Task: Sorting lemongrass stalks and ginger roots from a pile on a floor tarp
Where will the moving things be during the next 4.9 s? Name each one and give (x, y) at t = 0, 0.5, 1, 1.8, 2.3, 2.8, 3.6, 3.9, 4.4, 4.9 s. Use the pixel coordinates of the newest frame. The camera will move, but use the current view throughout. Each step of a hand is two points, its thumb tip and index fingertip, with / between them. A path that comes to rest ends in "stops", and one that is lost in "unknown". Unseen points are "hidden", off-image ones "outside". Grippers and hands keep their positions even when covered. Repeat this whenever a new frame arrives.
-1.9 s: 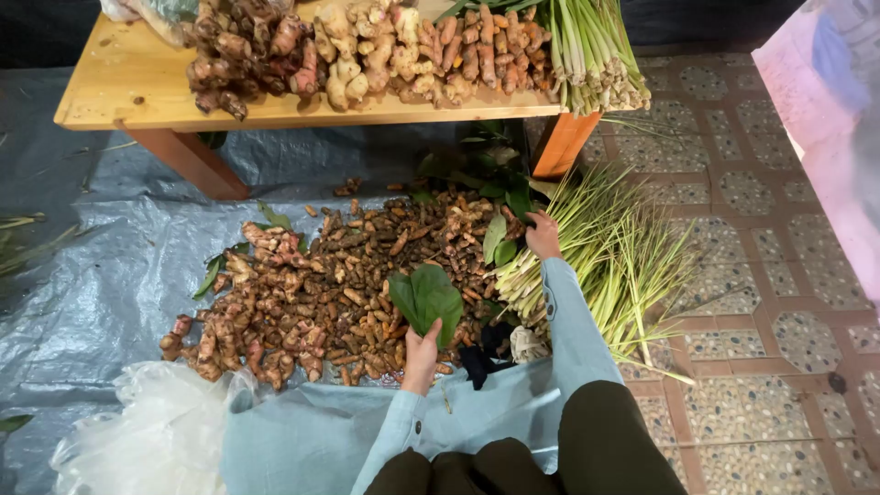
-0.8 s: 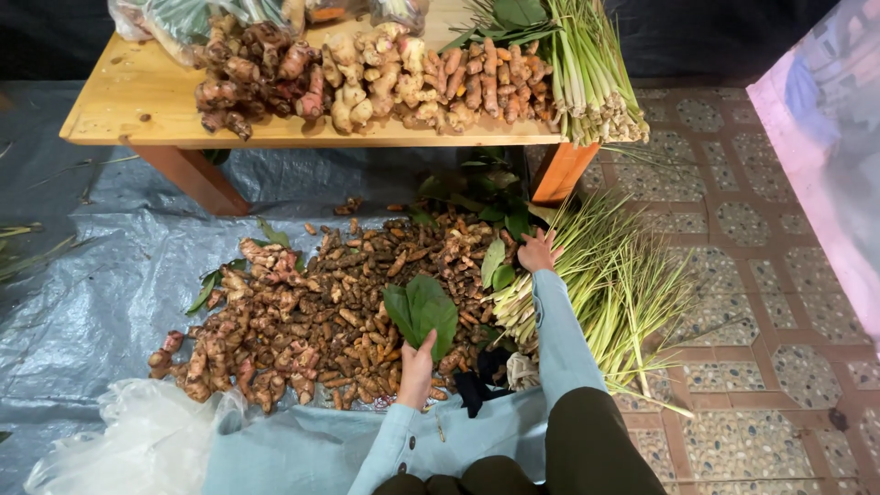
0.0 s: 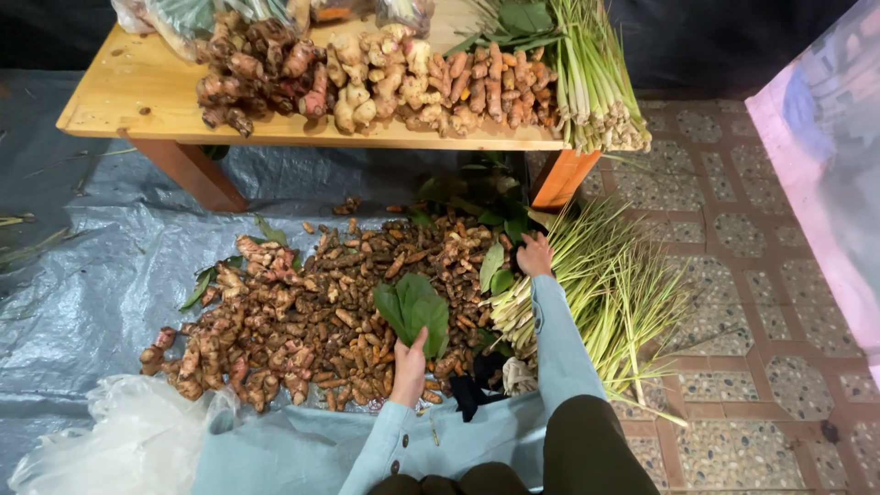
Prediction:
bunch of green leaves: (414, 311) (438, 281) (416, 286) (405, 342) (392, 329) (408, 339) (392, 317) (412, 314) (496, 122) (508, 32)
dark green leaf: (517, 227) (515, 216) (438, 280) hidden hidden hidden hidden hidden hidden hidden
left hand: (423, 330)/(416, 322) (447, 299)/(442, 289) (444, 308)/(420, 295) (436, 369)/(426, 347) (420, 349)/(418, 335) (435, 366)/(428, 352) (414, 330)/(409, 319) (422, 329)/(421, 331) (431, 297)/(431, 280) (424, 291)/(432, 280)
right hand: (518, 247)/(520, 232) (520, 251)/(520, 237) (450, 340)/(442, 315) (445, 334)/(426, 300) (428, 378)/(407, 346) (444, 343)/(427, 320) (426, 364)/(441, 334) (428, 353)/(429, 341) (516, 173)/(517, 164) (553, 56)/(547, 20)

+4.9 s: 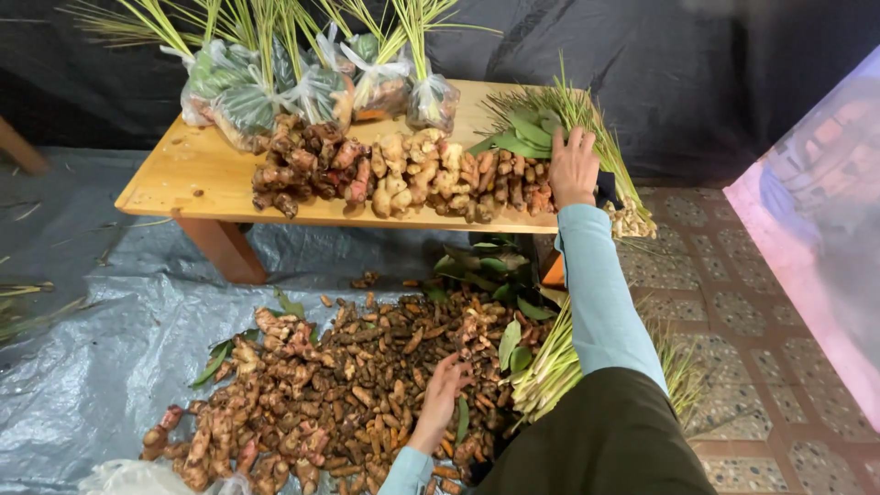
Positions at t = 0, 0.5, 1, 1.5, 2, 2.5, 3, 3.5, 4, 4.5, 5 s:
black cloth: (491, 477) (491, 477) (491, 477) (491, 477) (498, 486) outside outside outside outside (498, 494) (518, 490)
left hand: (453, 365)/(458, 354) (463, 375)/(462, 361) (461, 382)/(458, 369) (444, 410)/(440, 394) (417, 451)/(414, 435) (429, 470)/(425, 453) (433, 482)/(431, 465) (433, 479)/(424, 460) outside/(458, 485) (458, 485)/(461, 478) (511, 434)/(508, 440)
right hand: (568, 154)/(562, 126) (572, 155)/(543, 132) (554, 156)/(546, 133) (551, 239)/(552, 222) (506, 471)/(518, 442) (496, 490)/(500, 469) outside/(463, 487) (473, 486)/(470, 475) (504, 481)/(496, 478) (520, 467)/(509, 454) (523, 447)/(519, 438)

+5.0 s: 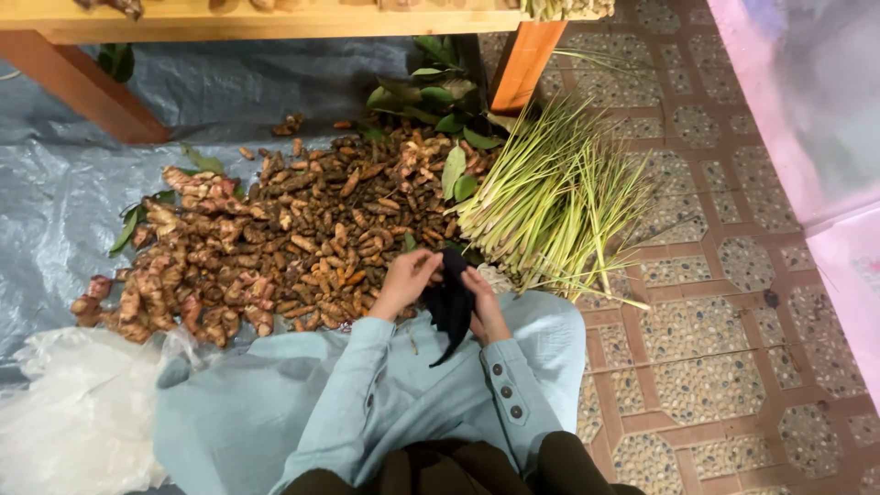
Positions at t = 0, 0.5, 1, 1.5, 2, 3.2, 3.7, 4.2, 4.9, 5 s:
black cloth: (450, 302) (475, 288) (464, 298) (460, 298) (419, 325) (407, 324) (425, 313) (414, 333) (431, 313) (415, 320)
bunch of lemongrass stalks: hidden hidden hidden (487, 214) (434, 235) (439, 251) (365, 234) (360, 234) (352, 234) (347, 231)
lemongrass stalk: hidden hidden hidden hidden hidden hidden hidden hidden (444, 217) (430, 230)
left hand: (442, 256)/(441, 264) (501, 206)/(496, 189) (487, 211)/(475, 188) (455, 238)/(452, 227) (403, 308)/(404, 298) (398, 310)/(398, 307) (399, 309)/(399, 297) (383, 302)/(386, 295) (390, 304)/(382, 300) (391, 303)/(382, 299)
right hand: (458, 269)/(455, 262) (489, 276)/(493, 272) (481, 267)/(484, 269) (484, 264)/(474, 269) (412, 311)/(418, 290) (399, 305)/(401, 303) (385, 332)/(390, 318) (420, 295)/(411, 300) (413, 280)/(427, 273) (389, 305)/(395, 294)

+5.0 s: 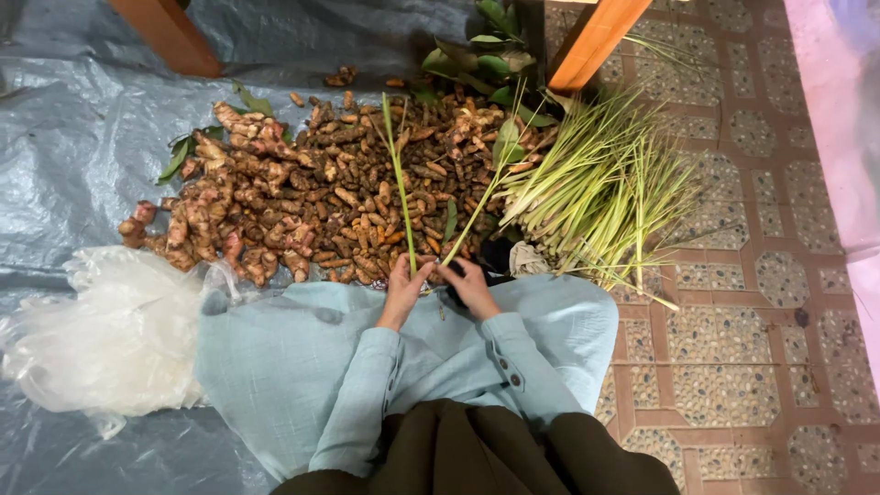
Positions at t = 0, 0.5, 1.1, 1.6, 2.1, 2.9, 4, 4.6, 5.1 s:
black cloth: (459, 282) (451, 278) (452, 283) (469, 267) (465, 283) (486, 269) (452, 279) (454, 268) (444, 276)
bunch of lemongrass stalks: (400, 186) (437, 195) (448, 205) (410, 202) (414, 193) (408, 187) stops
lemongrass stalk: (483, 197) (459, 212) hidden hidden hidden hidden hidden hidden hidden
lemongrass stalk: hidden hidden (501, 205) (495, 209) (478, 190) hidden hidden hidden hidden
lemongrass stalk: hidden hidden hidden hidden hidden hidden (448, 178) (478, 195) (491, 196)
left hand: (433, 264)/(424, 259) (432, 268)/(432, 262) (435, 274)/(440, 274) (424, 264)/(429, 261) (425, 261)/(432, 250) (423, 261)/(426, 261) (428, 263)/(422, 257) (438, 271)/(433, 263) (437, 270)/(429, 267)
right hand: (432, 265)/(437, 256) (460, 264)/(453, 256) (441, 260)/(441, 249) (475, 229)/(477, 220) (424, 275)/(423, 277) (523, 219)/(522, 237) (440, 255)/(455, 251) (447, 260)/(451, 240) (435, 264)/(432, 256)

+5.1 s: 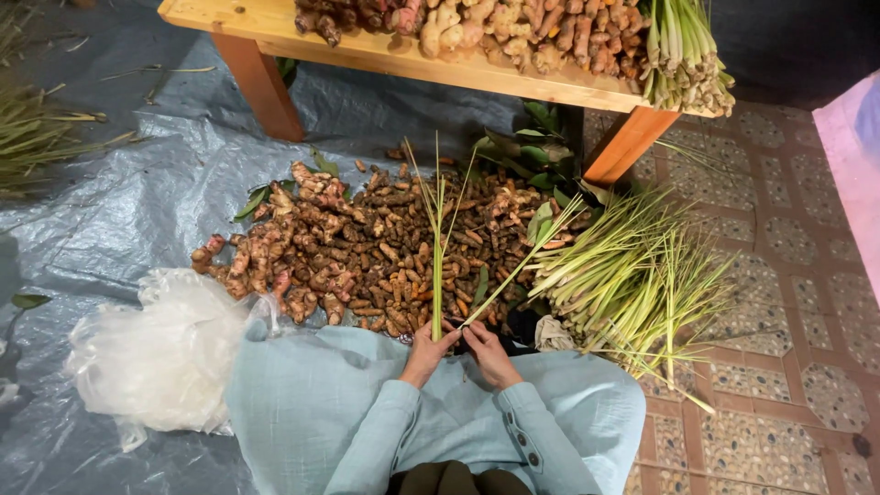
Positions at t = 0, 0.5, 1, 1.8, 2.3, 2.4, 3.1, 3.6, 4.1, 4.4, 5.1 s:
black cloth: (467, 338) (483, 334) (511, 323) (498, 332) (502, 327) (503, 326) (481, 347) (471, 321) (471, 335) (492, 331) (495, 329)
bunch of lemongrass stalks: (439, 247) (455, 245) (473, 252) (450, 249) (446, 250) (447, 249) (432, 255) (435, 259) (443, 253) (445, 252) (430, 259)
lemongrass stalk: (520, 267) (519, 285) (520, 283) hidden hidden hidden hidden hidden hidden hidden hidden
lemongrass stalk: hidden hidden hidden hidden hidden hidden (476, 241) (497, 246) (522, 260) (527, 267) (522, 258)
left hand: (461, 331)/(453, 327) (468, 336)/(463, 327) (471, 334)/(471, 326) (451, 326)/(454, 315) (454, 322)/(455, 322) (453, 321)/(454, 323) (462, 323)/(449, 313) (452, 320)/(449, 315) (460, 326)/(458, 328) (462, 326)/(460, 330) (452, 318)/(449, 322)
right hand: (460, 324)/(458, 317) (476, 312)/(480, 310) (531, 266)/(531, 271) (523, 304)/(521, 308) (530, 285)/(521, 290) (534, 288)/(524, 294) (440, 340)/(441, 340) (471, 322)/(480, 306) (455, 319)/(460, 313) (498, 294)/(502, 297) (500, 298)/(499, 289)

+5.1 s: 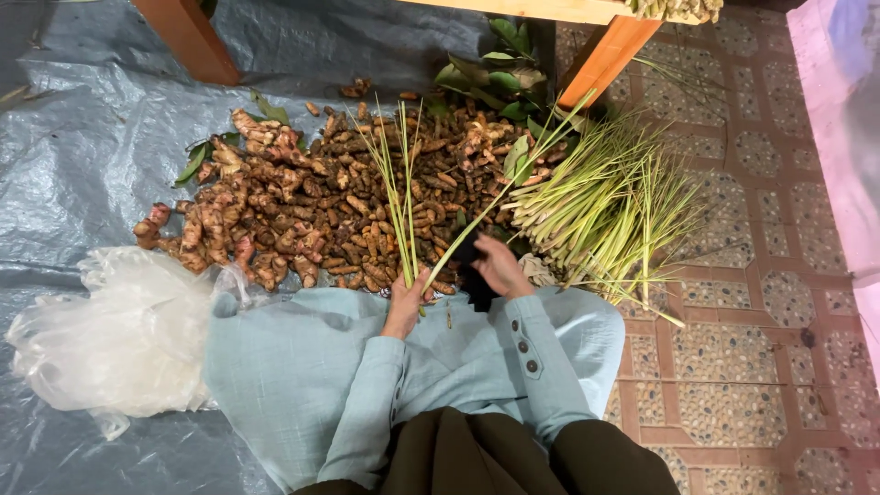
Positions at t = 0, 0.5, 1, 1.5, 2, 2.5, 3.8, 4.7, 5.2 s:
black cloth: (474, 272) (449, 274) (470, 269) (477, 268) (441, 274) (464, 294) (499, 269) (482, 285) (461, 290)
bunch of lemongrass stalks: (400, 206) (411, 208) (415, 205) (403, 207) (399, 206) (393, 200) (389, 188) (400, 192) (402, 199)
lemongrass stalk: hidden (518, 203) (523, 186) (522, 188) (489, 148) (389, 159) hidden hidden hidden
right hand: (477, 241)/(475, 231) (430, 260)/(453, 255) (459, 238)/(464, 236) (469, 228)/(476, 227) (429, 262)/(449, 251) (424, 297)/(420, 278) (534, 231)/(543, 237) (462, 272)/(460, 270) (449, 275)/(448, 264)

